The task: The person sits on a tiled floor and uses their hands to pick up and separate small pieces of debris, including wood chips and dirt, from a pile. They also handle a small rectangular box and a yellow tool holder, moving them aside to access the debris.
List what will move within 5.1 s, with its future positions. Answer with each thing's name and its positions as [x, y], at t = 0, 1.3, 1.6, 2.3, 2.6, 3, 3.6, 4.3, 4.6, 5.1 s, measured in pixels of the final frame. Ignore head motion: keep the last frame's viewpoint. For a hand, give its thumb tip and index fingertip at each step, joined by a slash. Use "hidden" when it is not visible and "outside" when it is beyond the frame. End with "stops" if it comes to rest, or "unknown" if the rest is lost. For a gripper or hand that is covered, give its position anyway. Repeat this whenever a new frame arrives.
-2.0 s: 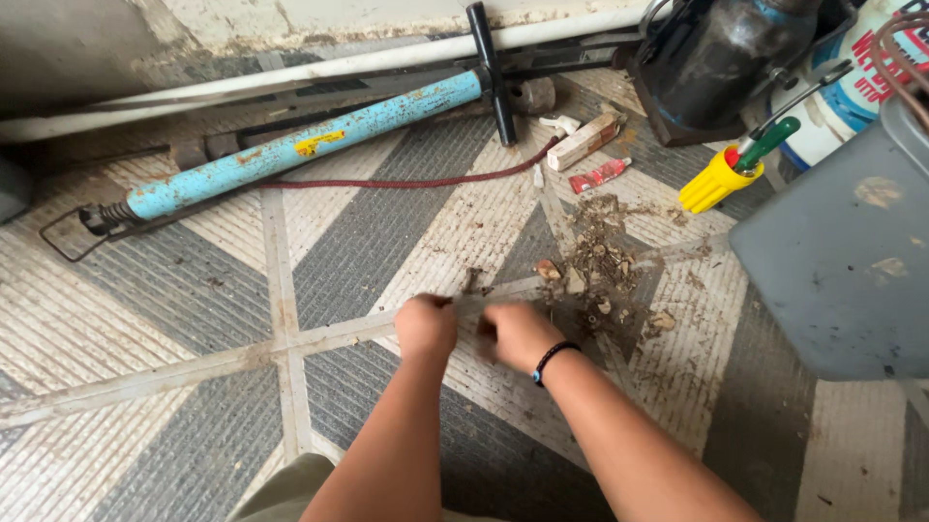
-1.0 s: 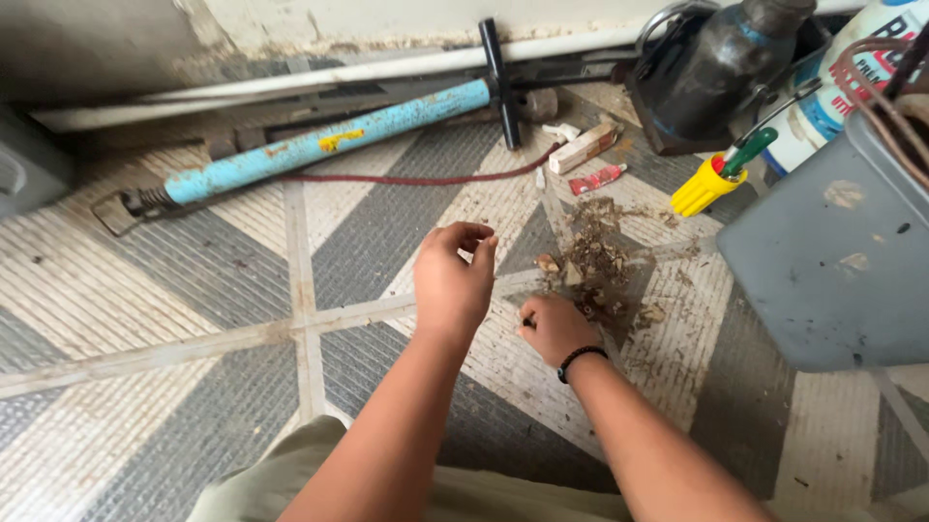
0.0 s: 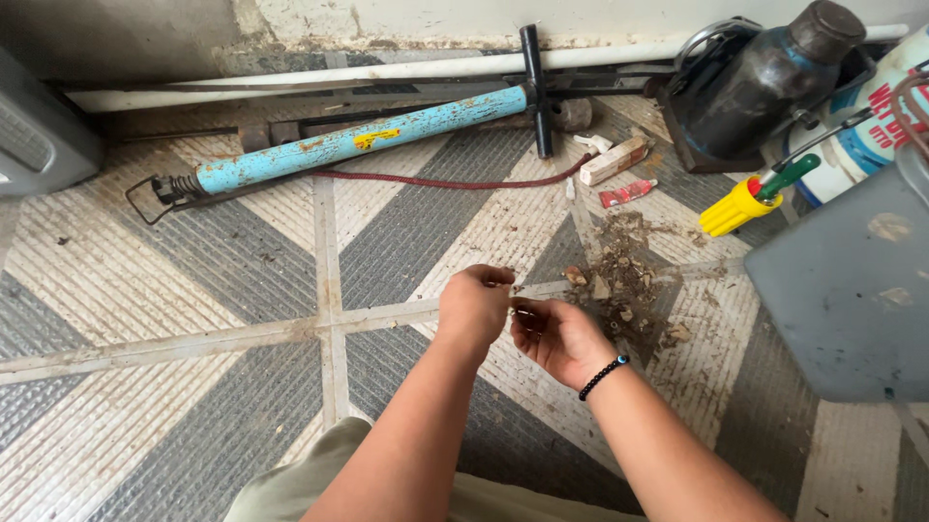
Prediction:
left hand: [504, 285]/[509, 278] [506, 274]/[496, 268] [498, 264]/[492, 260] [489, 255]/[489, 255] [501, 264]/[501, 265] [507, 271]/[509, 271] [512, 272]/[515, 273] [513, 278]/[516, 276] [518, 284]/[521, 282] [524, 283]/[525, 284]
right hand: [533, 303]/[515, 308] [577, 323]/[598, 328] [571, 312]/[584, 316] [576, 289]/[581, 283] [625, 267]/[631, 243] [641, 292]/[604, 256] [677, 308]/[670, 288] [633, 314]/[621, 294] [631, 315]/[607, 288] [610, 310]/[566, 285]

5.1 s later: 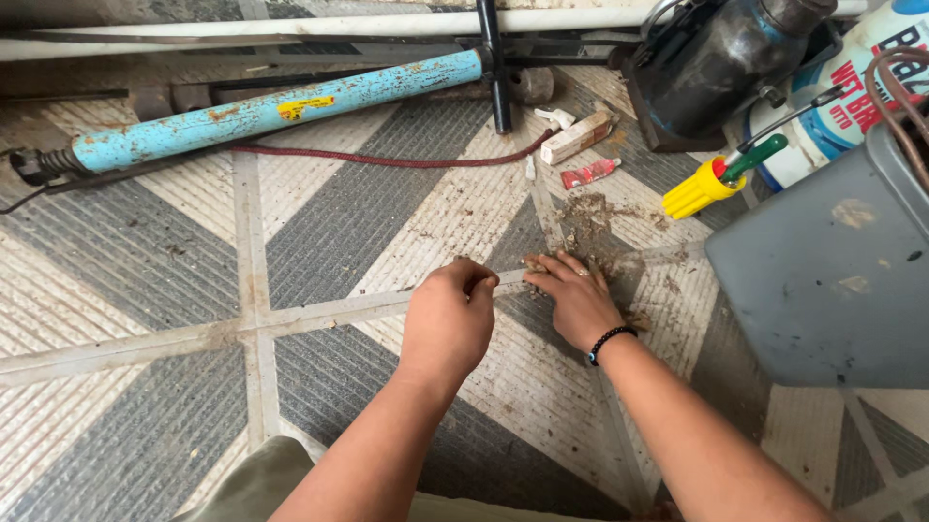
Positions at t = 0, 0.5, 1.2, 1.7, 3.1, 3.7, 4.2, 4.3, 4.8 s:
small metal nut: hidden [582, 313] [582, 313] [582, 313] hidden hidden hidden hidden [543, 295]
left hand: [488, 281]/[488, 281] [491, 286]/[488, 286] [518, 330]/[511, 315] [521, 332]/[510, 319] [526, 331]/[508, 323] [529, 327]/[508, 321] [526, 326]/[508, 320] [526, 326]/[508, 320] [521, 303]/[519, 323]
right hand: [572, 300]/[527, 273] [621, 280]/[618, 260] [595, 303]/[598, 295] [604, 300]/[604, 286] [578, 324]/[582, 315] [575, 322]/[583, 318] [574, 327]/[582, 323] [575, 324]/[582, 320] [555, 298]/[548, 294]

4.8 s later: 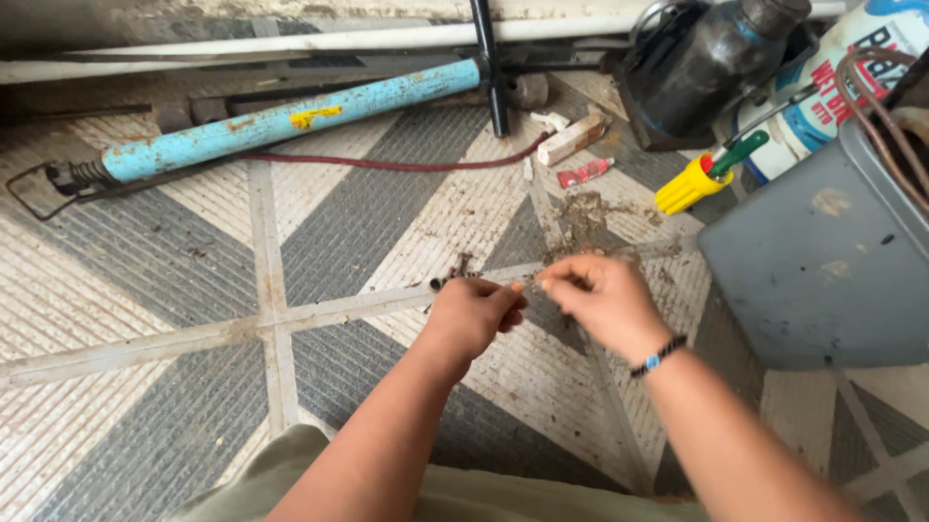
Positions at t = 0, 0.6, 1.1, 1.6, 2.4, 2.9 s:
small metal bolt: [518, 294] [493, 279] [499, 283] [500, 285] [497, 281] [479, 280]
small metal nut: [540, 281] [505, 280] [508, 285] [510, 279] [505, 279] [491, 288]
left hand: [519, 288]/[518, 308] [483, 265]/[495, 279] [499, 281]/[501, 292] [499, 281]/[502, 296] [495, 278]/[496, 292] [475, 263]/[482, 286]
right hand: [551, 284]/[545, 280] [514, 282]/[519, 275] [522, 280]/[513, 269] [515, 279]/[512, 264] [510, 288]/[504, 271] [499, 297]/[496, 286]

